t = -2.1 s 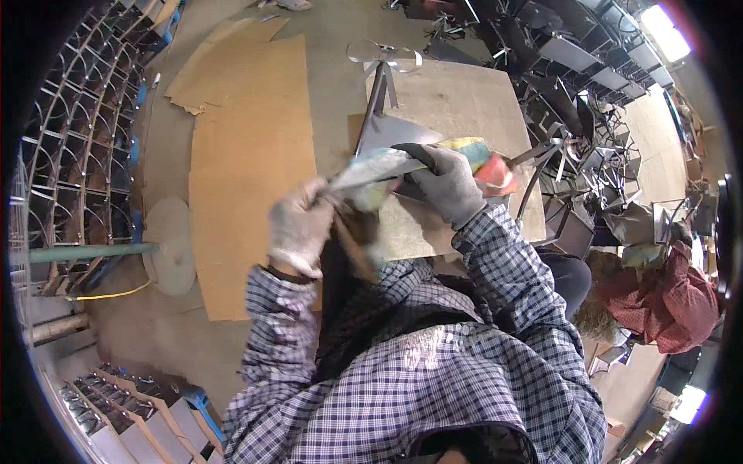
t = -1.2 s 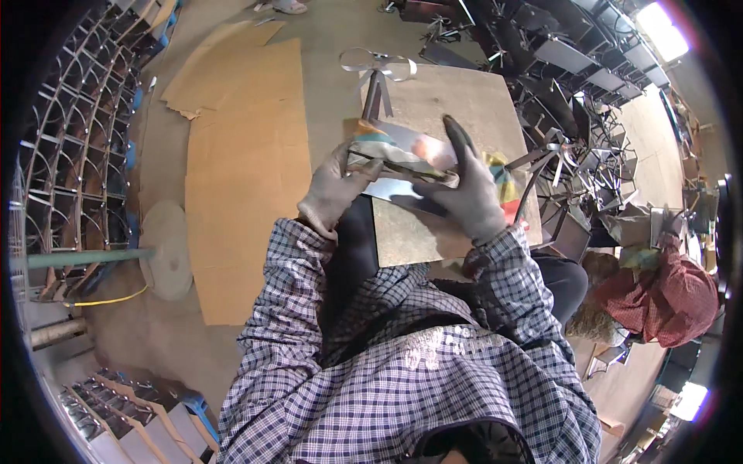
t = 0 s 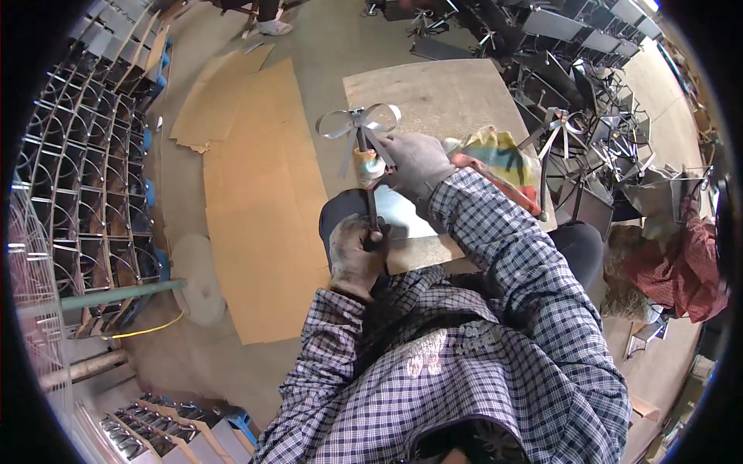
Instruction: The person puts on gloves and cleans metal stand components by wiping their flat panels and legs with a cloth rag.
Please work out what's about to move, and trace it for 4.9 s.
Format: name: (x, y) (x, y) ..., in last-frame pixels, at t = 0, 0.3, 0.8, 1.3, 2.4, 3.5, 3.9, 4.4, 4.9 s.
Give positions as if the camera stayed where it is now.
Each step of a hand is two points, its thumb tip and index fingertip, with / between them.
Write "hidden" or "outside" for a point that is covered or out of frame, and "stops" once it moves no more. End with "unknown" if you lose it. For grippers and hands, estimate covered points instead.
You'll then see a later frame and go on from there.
metal tray stand with bow ornaments: (447, 191) (449, 189) (451, 211) (452, 211) (466, 209) (486, 226) (485, 233) (476, 222) (471, 214)
multicolored striped rag: (470, 162) (471, 173) (466, 156) (386, 154) (492, 163) (432, 238) (400, 258) (371, 245) (367, 227)
left hand: (384, 232)/(375, 226) (381, 229)/(381, 215) (383, 224)/(375, 225) (385, 225)/(378, 229) (389, 219)/(382, 230) (365, 233)/(361, 205) (385, 235)/(373, 200) (358, 223)/(363, 202) (369, 143)/(354, 122)
right hand: (383, 175)/(385, 152) (387, 204)/(391, 188) (403, 179)/(407, 168) (405, 158)/(407, 149) (406, 161)/(411, 147) (407, 261)/(393, 234) (403, 252)/(377, 237) (376, 249)/(369, 234) (380, 248)/(379, 238)

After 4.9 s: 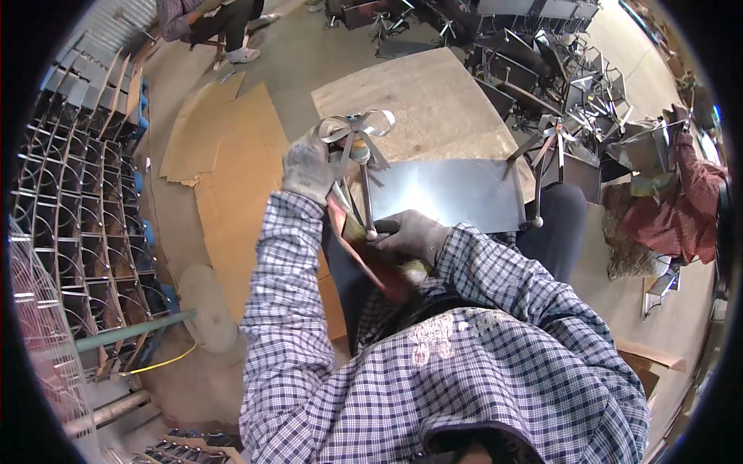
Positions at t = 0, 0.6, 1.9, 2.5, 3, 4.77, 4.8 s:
metal tray stand with bow ornaments: (447, 195) (444, 191) (439, 187) (434, 184) stops
multicolored striped rag: (354, 226) (354, 242) (360, 258) (348, 240) (348, 241) (353, 213) (353, 214)
left hand: (342, 148)/(325, 131) (334, 153)/(330, 146) (350, 222)/(340, 220) (315, 147)/(318, 135) (335, 191)/(330, 166) (315, 222)/(325, 215) (330, 222)/(336, 216)
right hand: (368, 244)/(367, 235) (367, 250)/(364, 240) (363, 251)/(365, 240) (371, 248)/(368, 239) (346, 225)/(350, 224) (371, 191)/(367, 178) (368, 196)/(366, 176)

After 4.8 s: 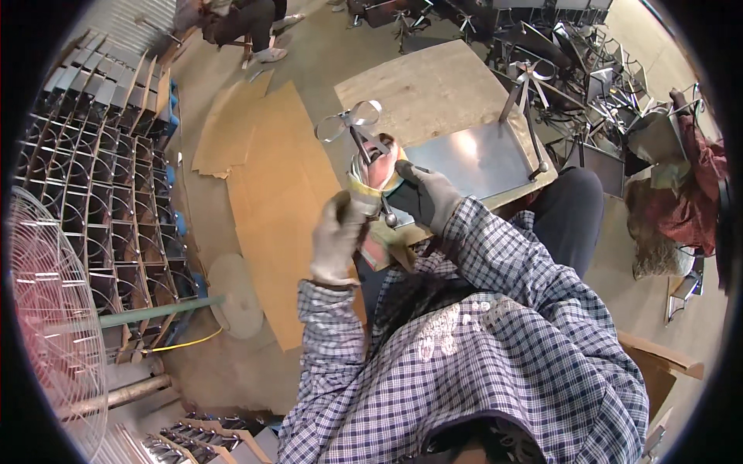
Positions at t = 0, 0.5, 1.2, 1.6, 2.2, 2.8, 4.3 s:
multicolored striped rag: (375, 197) (396, 194) (401, 151) (401, 158) (385, 159) (373, 140) (406, 162)
left hand: (351, 202)/(358, 198) (290, 198)/(291, 193) (331, 136)/(322, 128) (372, 121)/(376, 121) (381, 184)/(387, 179) (379, 172)/(401, 181) (396, 172)/(415, 188)
right hand: (388, 180)/(388, 162) (421, 171)/(412, 169) (417, 152)/(427, 147) (405, 164)/(410, 105) (401, 155)/(389, 145) (387, 160)/(386, 149) (399, 153)/(396, 144)

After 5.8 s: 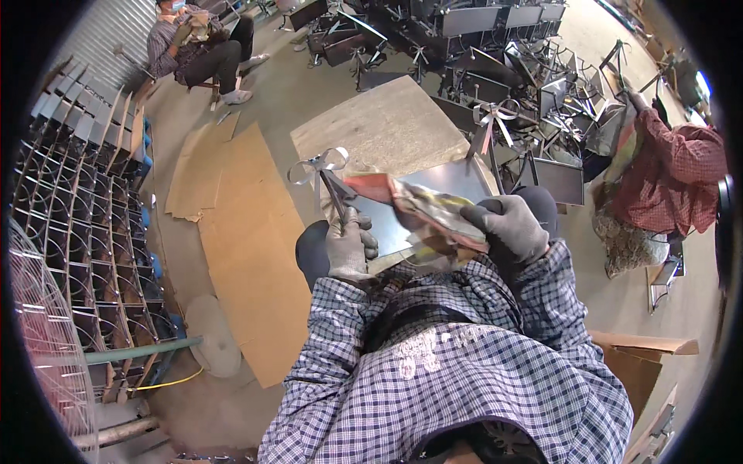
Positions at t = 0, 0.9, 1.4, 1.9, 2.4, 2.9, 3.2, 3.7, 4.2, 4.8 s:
metal tray stand with bow ornaments: (424, 206) (425, 201) (395, 212) (396, 208) (397, 198) (400, 201) (396, 197) (395, 197) (392, 195) (386, 201)
multicolored striped rag: (427, 215) (398, 222) (435, 148) (420, 179) (418, 140) (415, 176) (419, 144) (419, 140) (400, 216) (400, 218)
left hand: (351, 210)/(362, 219) (339, 184)/(341, 174) (307, 203)/(317, 192) (338, 243)/(362, 251) (345, 232)/(369, 242) (348, 234)/(370, 243) (343, 234)/(368, 243) (343, 232)/(367, 244) (364, 233)/(371, 251) (392, 268)/(377, 270)
right hand: (461, 220)/(465, 221) (380, 246)/(383, 235) (440, 161)/(439, 155) (394, 197)/(394, 189) (414, 140)/(414, 145) (392, 181)/(394, 177) (409, 148)/(414, 149) (418, 135)/(421, 133) (368, 219)/(372, 212) (355, 237)/(353, 226)

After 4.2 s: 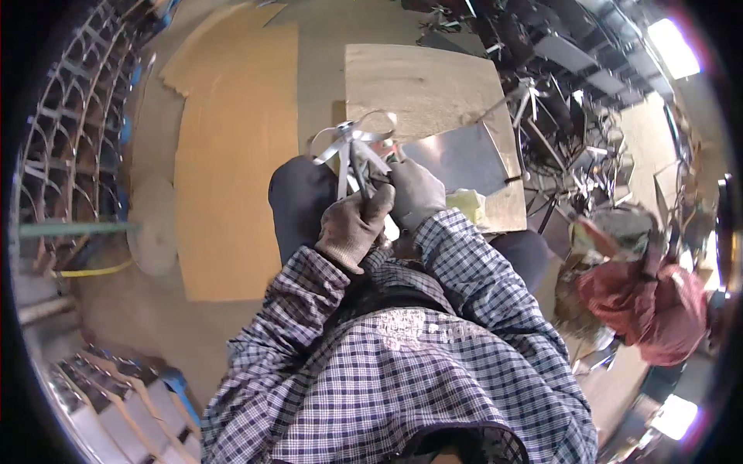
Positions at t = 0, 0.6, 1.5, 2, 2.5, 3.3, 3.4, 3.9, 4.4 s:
metal tray stand with bow ornaments: (439, 171) (429, 173) (424, 182) (425, 182) (438, 184) (430, 178) stops
multicolored striped rag: (424, 191) (423, 193) (472, 161) (466, 164) (424, 183) (477, 131) (473, 129) (469, 124) (415, 201)
left hand: (391, 196)/(381, 215) (403, 246)/(379, 238) (383, 238)/(375, 244) (380, 239)/(366, 246) (375, 211)/(372, 230) (377, 209)/(378, 235) (376, 209)/(378, 235) (382, 210)/(381, 235) (377, 212)/(374, 228)
right hand: (390, 178)/(395, 171) (365, 189)/(367, 176) (468, 155)/(468, 158) (461, 166)/(452, 161) (426, 185)/(426, 179) (473, 158)/(473, 155) (458, 159)/(457, 154) (475, 140)/(475, 139) (387, 214)/(382, 202)

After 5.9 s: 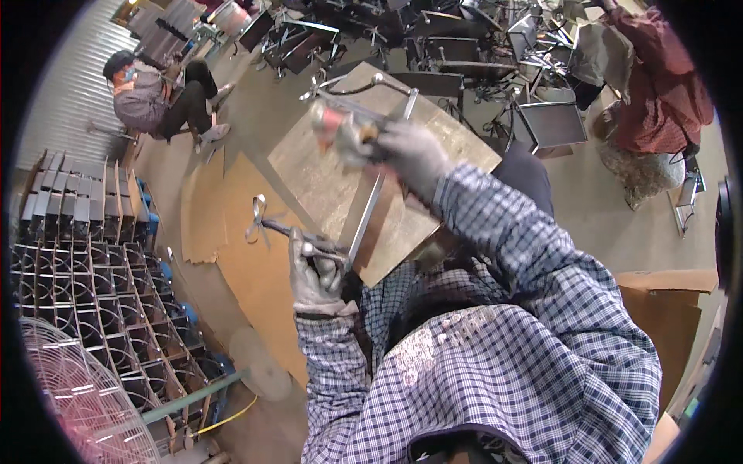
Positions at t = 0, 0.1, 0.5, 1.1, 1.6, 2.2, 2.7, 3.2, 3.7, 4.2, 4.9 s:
metal tray stand with bow ornaments: (374, 180) (366, 185) (353, 187) (353, 143) (366, 186) (364, 161) (360, 164) (362, 173) (357, 169) (351, 173) (347, 193)
multicolored striped rag: (354, 137) (367, 94) (359, 82) (289, 216) (338, 95) (347, 231) (365, 229) (378, 223) (373, 214) (369, 228) (353, 126)
left hand: (294, 234)/(308, 250) (290, 235)/(307, 251) (245, 227)/(273, 218) (258, 213)/(280, 207) (305, 228)/(341, 230) (311, 220)/(322, 216) (326, 208)/(331, 224) (332, 209)/(334, 222) (333, 219)/(333, 233) (307, 71)/(307, 69) (324, 76)/(328, 95)
right hand: (375, 162)/(374, 144) (381, 126)/(380, 108) (375, 108)/(369, 91) (323, 233)/(308, 221) (351, 116)/(343, 102) (383, 250)/(367, 234) (372, 255)/(372, 250) (392, 206)/(377, 201) (399, 195)/(389, 184) (375, 261)/(375, 251) (353, 112)/(356, 108)

